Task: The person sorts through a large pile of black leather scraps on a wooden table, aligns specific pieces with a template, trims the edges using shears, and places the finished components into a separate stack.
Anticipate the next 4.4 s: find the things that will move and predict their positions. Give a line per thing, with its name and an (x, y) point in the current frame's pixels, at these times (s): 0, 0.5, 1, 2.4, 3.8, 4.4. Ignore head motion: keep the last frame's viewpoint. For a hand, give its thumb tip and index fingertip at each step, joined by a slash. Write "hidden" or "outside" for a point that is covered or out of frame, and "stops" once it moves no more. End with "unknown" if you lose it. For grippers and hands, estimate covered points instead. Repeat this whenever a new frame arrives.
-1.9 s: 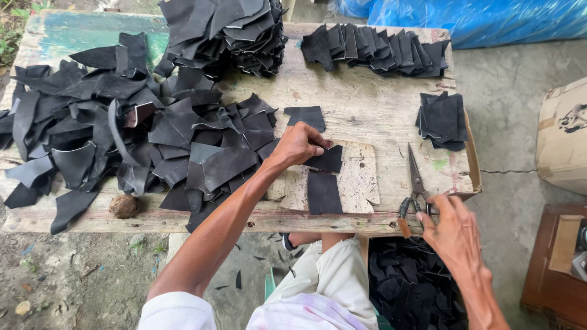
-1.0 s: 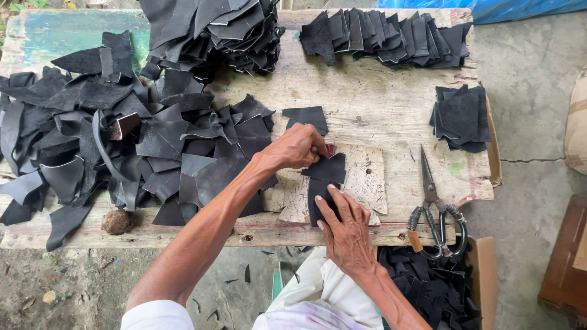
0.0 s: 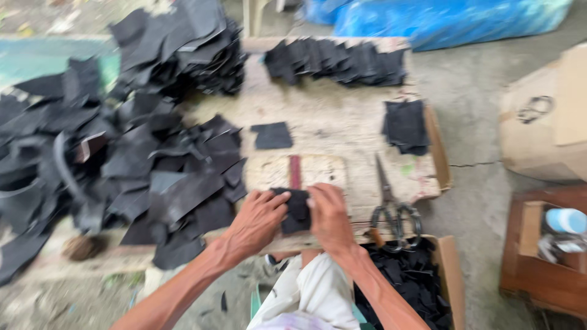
small black leather piece: (293, 201) (285, 199) (397, 111) (405, 110) stops
rectangular black leather piece: (295, 220) (295, 218) (383, 126) stops
four-sided black leather piece: hidden hidden hidden hidden (303, 256) (320, 220)
left hand: (280, 220)/(283, 213) (281, 222)/(280, 212) (281, 225)/(282, 205) (180, 179)/(171, 164) (296, 256)/(298, 244) (148, 211)/(146, 200)
right hand: (313, 204)/(310, 191) (300, 195)/(303, 184) (403, 123)/(409, 116) (327, 200)/(334, 183) (312, 232)/(310, 222) (311, 231)/(311, 203)

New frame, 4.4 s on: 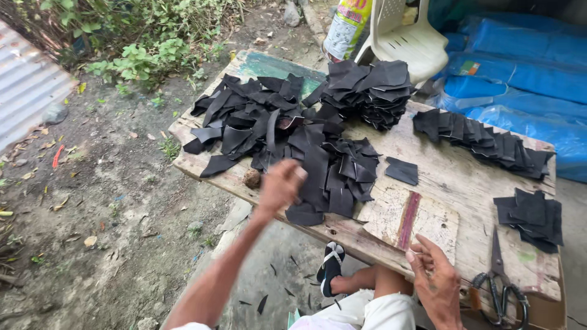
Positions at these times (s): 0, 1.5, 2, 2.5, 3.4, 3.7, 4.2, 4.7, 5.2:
large metal shears: (497, 272) (497, 272) (497, 272) (497, 272) (497, 272) (499, 274) (481, 328) (388, 306) (383, 299)
four-sided black leather piece: (419, 254) (416, 238) (414, 241) (416, 237) (409, 237) (411, 241) (382, 243) (377, 244) (379, 249)
rounded black leather scrap: hidden (327, 202) (341, 210) (371, 222) (359, 205) (351, 203) stops
left hand: (301, 177)/(301, 171) (330, 202)/(330, 190) (346, 210)/(342, 188) (371, 228)/(378, 208) (357, 207)/(365, 186) (405, 240)/(415, 221) (386, 247)/(387, 228) (389, 250)/(379, 230) (388, 255)/(376, 233)
right hand: (409, 257)/(417, 236) (433, 260)/(447, 233) (417, 260)/(439, 230) (419, 259)/(442, 226) (469, 269)/(465, 257) (491, 312)/(515, 295) outside (364, 325)/(369, 327) (359, 310)/(367, 315)

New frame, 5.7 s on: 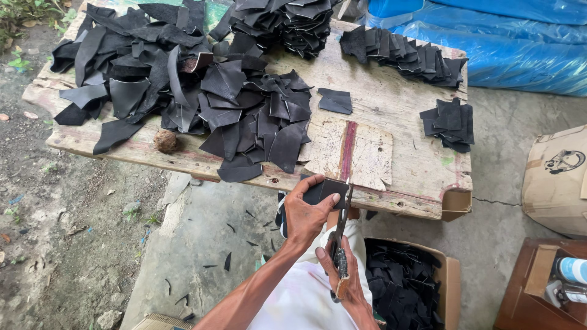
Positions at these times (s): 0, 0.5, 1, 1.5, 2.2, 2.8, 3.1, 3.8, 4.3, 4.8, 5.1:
large metal shears: (340, 234) (339, 238) (375, 228) (444, 174) (433, 166) stops
four-sided black leather piece: (328, 192) (329, 197) (312, 195) (352, 144) (330, 145) (326, 132) (329, 127) (348, 167) (344, 168) (344, 166) (347, 162)
left hand: (337, 196)/(323, 178) (338, 200)/(325, 183) (316, 198)/(310, 181) (347, 141)/(354, 131) (341, 136)/(335, 123) (339, 122)/(334, 106) (338, 118)/(334, 101) (346, 158)/(351, 146) (344, 162)/(347, 149) (328, 178)/(333, 164) (333, 177)/(336, 164)
right hand: (317, 249)/(327, 253) (327, 251)/(327, 257) (356, 249)/(361, 259) (431, 205)/(445, 203) (409, 152)/(411, 153) (390, 150)/(394, 149) (345, 159)/(345, 154) (296, 248)/(297, 243) (355, 179)/(355, 168) (350, 179)/(350, 167) (344, 183)/(345, 167)

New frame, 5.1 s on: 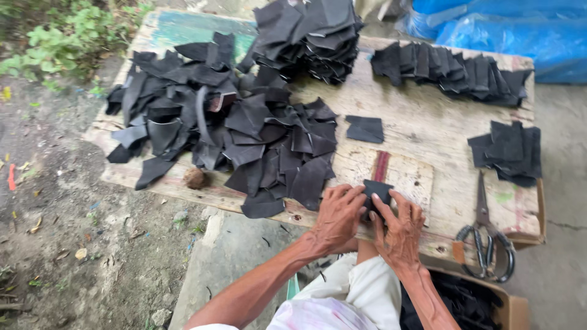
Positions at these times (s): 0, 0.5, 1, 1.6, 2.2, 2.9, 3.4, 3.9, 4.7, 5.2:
long black leather scrap: hidden hidden hidden (131, 149) (137, 122) (175, 86) (166, 111) stops
reddish-brown leather scrap: (219, 102) (219, 102) (219, 102) (219, 102) (219, 102) (219, 102) (219, 102) (228, 104) (240, 107) (200, 83)
left hand: (361, 211)/(364, 198) (314, 198)/(312, 173) (267, 170)/(261, 157) (209, 126)/(193, 108) (181, 102)/(183, 101) (193, 103)/(182, 82) (253, 141)/(232, 108) (264, 91)/(256, 80) (232, 106)/(228, 91) (192, 101)/(189, 99)
right hand: (374, 217)/(374, 200) (376, 217)/(378, 199) (388, 207)/(390, 192) (393, 201)/(392, 190) (385, 202)/(390, 187) (385, 209)/(389, 196) (381, 212)/(384, 196) stops

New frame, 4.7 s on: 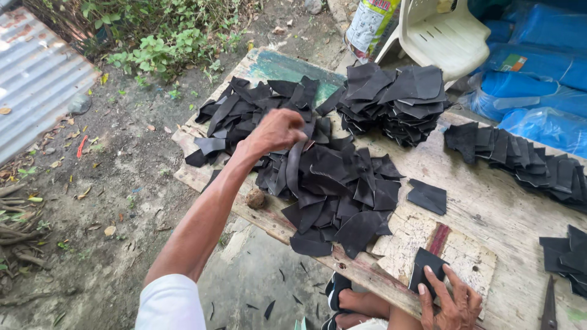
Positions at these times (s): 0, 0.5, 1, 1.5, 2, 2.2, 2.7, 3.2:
rounded black leather scrap: (360, 231) (360, 231) (360, 231) (360, 231) (360, 231) (360, 231) (346, 206) (346, 203)
reddish-brown leather scrap: (307, 144) (280, 115) (206, 155) (229, 296) (239, 296) (306, 306) stops
round brown stone: (255, 199) (255, 199) (255, 199) (255, 199) (255, 199) (255, 199) (255, 199) (226, 185)
left hand: (302, 142)/(301, 128) (269, 130)/(266, 127) (221, 160)/(220, 147) (231, 305)/(233, 289) (233, 300)/(236, 277) (300, 261)/(299, 237) (329, 221)/(335, 198) (240, 184)/(238, 181)

